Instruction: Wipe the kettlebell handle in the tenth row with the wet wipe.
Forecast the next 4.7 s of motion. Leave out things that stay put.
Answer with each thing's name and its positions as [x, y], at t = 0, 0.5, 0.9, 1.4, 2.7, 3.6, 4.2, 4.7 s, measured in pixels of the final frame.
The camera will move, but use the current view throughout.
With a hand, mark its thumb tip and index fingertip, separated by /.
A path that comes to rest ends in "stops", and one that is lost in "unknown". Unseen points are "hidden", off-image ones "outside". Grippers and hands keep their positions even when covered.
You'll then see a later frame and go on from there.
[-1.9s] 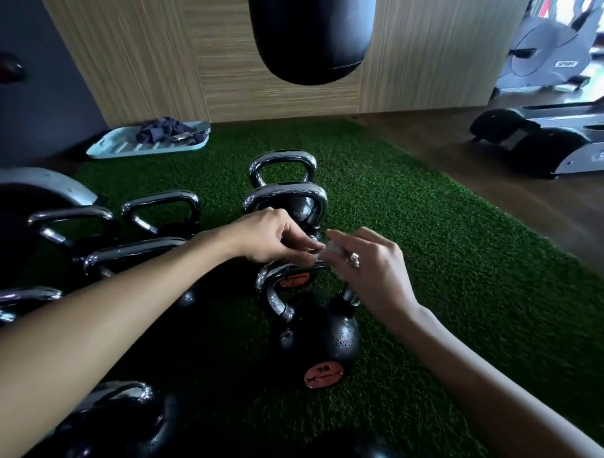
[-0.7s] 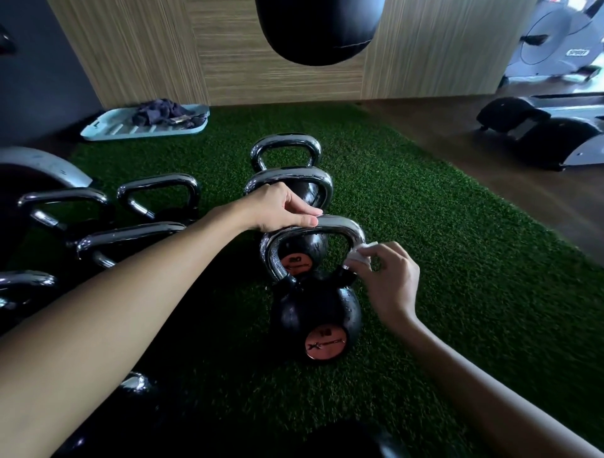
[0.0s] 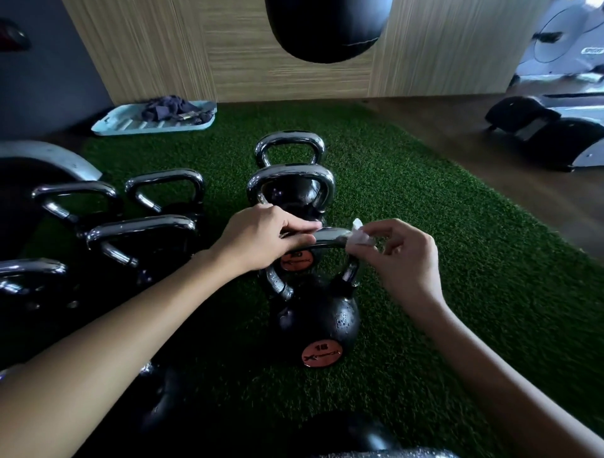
white wet wipe: [358, 237] [357, 265] [328, 269] [312, 244] [279, 236] [278, 275] [329, 262] [370, 236]
black kettlebell with chrome handle: [315, 304] [323, 329] [321, 332] [323, 307] [317, 292] [319, 315] [329, 329] [322, 315]
left hand: [319, 236]/[322, 221] [341, 295]/[329, 234] [332, 291]/[322, 255] [311, 254]/[308, 220] [281, 243]/[268, 226] [280, 284]/[248, 250] [332, 270]/[310, 203] [286, 291]/[301, 238]
right hand: [350, 244]/[362, 232] [349, 274]/[361, 256] [347, 269]/[340, 254] [342, 248]/[341, 227] [345, 227]/[347, 211] [347, 265]/[347, 241] [339, 264]/[331, 255] [379, 227]/[375, 223]

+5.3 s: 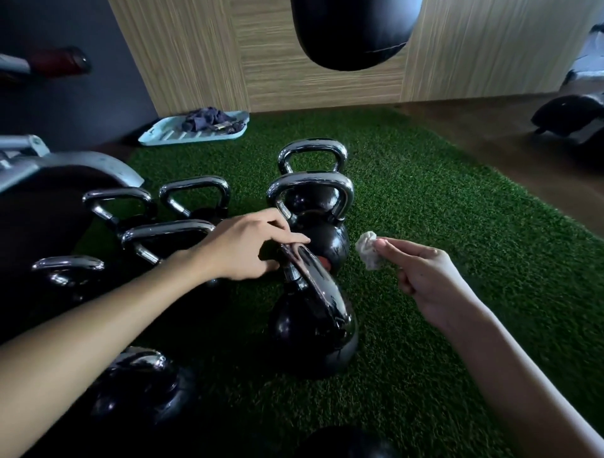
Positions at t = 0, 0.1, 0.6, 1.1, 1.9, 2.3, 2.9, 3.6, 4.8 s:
white wet wipe: [369, 249] [366, 250] [343, 242] [264, 278] [249, 276] [235, 262] [230, 319] [262, 337] [229, 285]
black kettlebell with chrome handle: [314, 314] [314, 313] [311, 314] [288, 325] [277, 323] [273, 324] [269, 335] [270, 328] [270, 336]
left hand: [282, 264]/[308, 238] [296, 254]/[309, 234] [315, 264]/[298, 247] [245, 290]/[243, 257] [219, 292]/[229, 254] [215, 293]/[226, 260] [216, 294]/[223, 257] [208, 297]/[219, 258] [202, 308]/[216, 264]
right hand: [377, 242]/[376, 238] [374, 242]/[374, 240] [351, 234]/[351, 232] [258, 280]/[262, 257] [252, 278]/[250, 268] [235, 266]/[233, 254] [226, 335]/[224, 319] [269, 336]/[255, 335] [222, 289]/[226, 280]

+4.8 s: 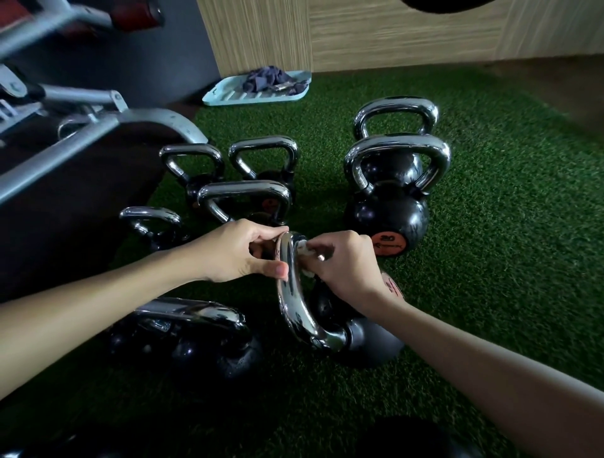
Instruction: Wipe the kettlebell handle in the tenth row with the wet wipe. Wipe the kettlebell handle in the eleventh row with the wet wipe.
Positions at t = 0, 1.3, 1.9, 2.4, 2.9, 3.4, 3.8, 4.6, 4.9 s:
white wet wipe: [306, 253] [467, 279] [478, 284] [503, 246] [530, 258] outside outside outside outside
black kettlebell with chrome handle: [344, 312] [401, 302] [402, 298] [407, 296] [423, 315] stops
black kettlebell with chrome handle: [413, 441] [413, 441] [413, 441] [413, 441] [413, 441] outside outside outside outside
left hand: [290, 274]/[292, 229] [407, 244]/[418, 219] [403, 235]/[391, 215] [416, 243]/[369, 230] [392, 330]/[414, 293] outside outside outside outside
right hand: [299, 257]/[303, 248] [439, 297]/[453, 279] [448, 303]/[472, 311] [475, 264]/[494, 248] [496, 273]/[511, 267] outside outside outside outside

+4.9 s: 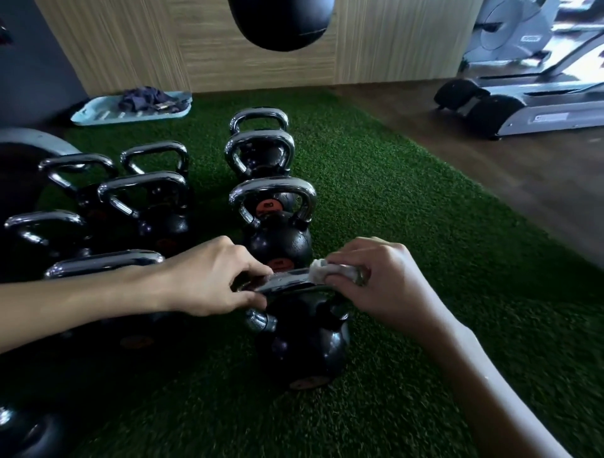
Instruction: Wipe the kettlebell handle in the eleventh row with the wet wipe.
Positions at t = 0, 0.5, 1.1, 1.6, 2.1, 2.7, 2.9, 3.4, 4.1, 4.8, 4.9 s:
white wet wipe: [330, 271] [326, 281] [368, 254] [318, 242] [287, 250] [349, 258] [353, 257] [328, 256] [274, 267] [315, 263] [324, 265]
black kettlebell with chrome handle: [303, 330] [286, 329] [306, 328] [297, 330] [300, 331] [323, 319] [327, 319] [331, 314] [329, 317] [307, 339] [307, 339]
left hand: [274, 303]/[281, 276] [225, 315]/[237, 281] [292, 296]/[306, 266] [316, 277]/[315, 221] [283, 264]/[289, 230] [353, 262]/[359, 250] [358, 265]/[361, 245] [330, 270]/[326, 242] [276, 283]/[273, 249] [312, 277]/[319, 247] [317, 282]/[326, 244]
right hand: [327, 277]/[324, 262] [325, 296]/[329, 277] [364, 260]/[360, 257] [315, 244]/[316, 249] [324, 295]/[328, 249] [374, 284]/[370, 251] [386, 286]/[384, 246] [391, 280]/[390, 251] [381, 283]/[382, 251] [322, 282]/[311, 250] [325, 277]/[314, 252]

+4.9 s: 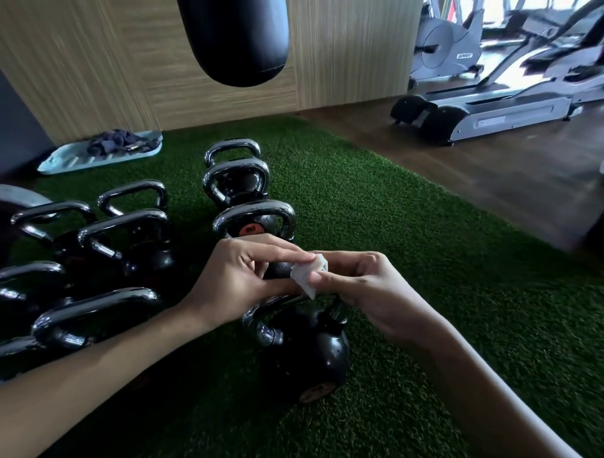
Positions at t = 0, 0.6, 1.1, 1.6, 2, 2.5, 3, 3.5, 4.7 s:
white wet wipe: [310, 274] [342, 269] [333, 259] [345, 267] [346, 280] [340, 266] [311, 281] [277, 267] [263, 287]
black kettlebell with chrome handle: [304, 344] [306, 322] [302, 307] [303, 305] [302, 308] [297, 337] [301, 343] [300, 328] [300, 311]
left hand: [306, 290]/[309, 255] [295, 276]/[307, 249] [295, 253]/[301, 234] [297, 250]/[301, 233] [295, 253]/[299, 234] [288, 303]/[285, 267] [305, 284]/[303, 258] [273, 270]/[274, 251] [254, 288]/[260, 277]
right hand: [312, 284]/[300, 263] [342, 274]/[352, 264] [333, 260]/[338, 253] [344, 269]/[350, 262] [345, 284]/[352, 274] [336, 272]/[347, 264] [317, 280]/[309, 283] [327, 277]/[328, 252] [321, 248]/[324, 235]

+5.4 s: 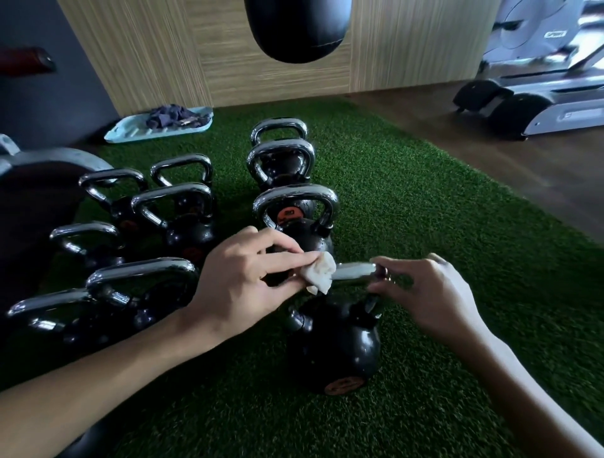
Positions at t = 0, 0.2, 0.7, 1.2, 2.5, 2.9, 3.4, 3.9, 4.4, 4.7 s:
white wet wipe: [319, 272] [333, 272] [359, 251] [363, 259] [355, 254] [293, 272] [233, 297] [231, 313] [251, 370] [271, 393]
black kettlebell with chrome handle: [335, 330] [336, 337] [334, 338] [330, 325] [321, 326] [299, 335] [271, 350] [271, 350] [263, 342] [268, 341]
left hand: [311, 270]/[315, 247] [329, 276]/[329, 249] [300, 339]/[314, 262] [287, 292]/[314, 251] [335, 275]/[292, 239] [273, 308]/[242, 259] [214, 345]/[211, 281] [219, 342]/[210, 281] [212, 341]/[210, 280] [213, 333]/[211, 279]
right hand: [369, 284]/[372, 256] [367, 288]/[364, 254] [355, 263]/[355, 242] [358, 276]/[358, 252] [348, 264]/[349, 250] [290, 280]/[290, 270] [227, 302]/[227, 296] [227, 323]/[222, 308] [245, 378]/[241, 355] [264, 395]/[261, 377]

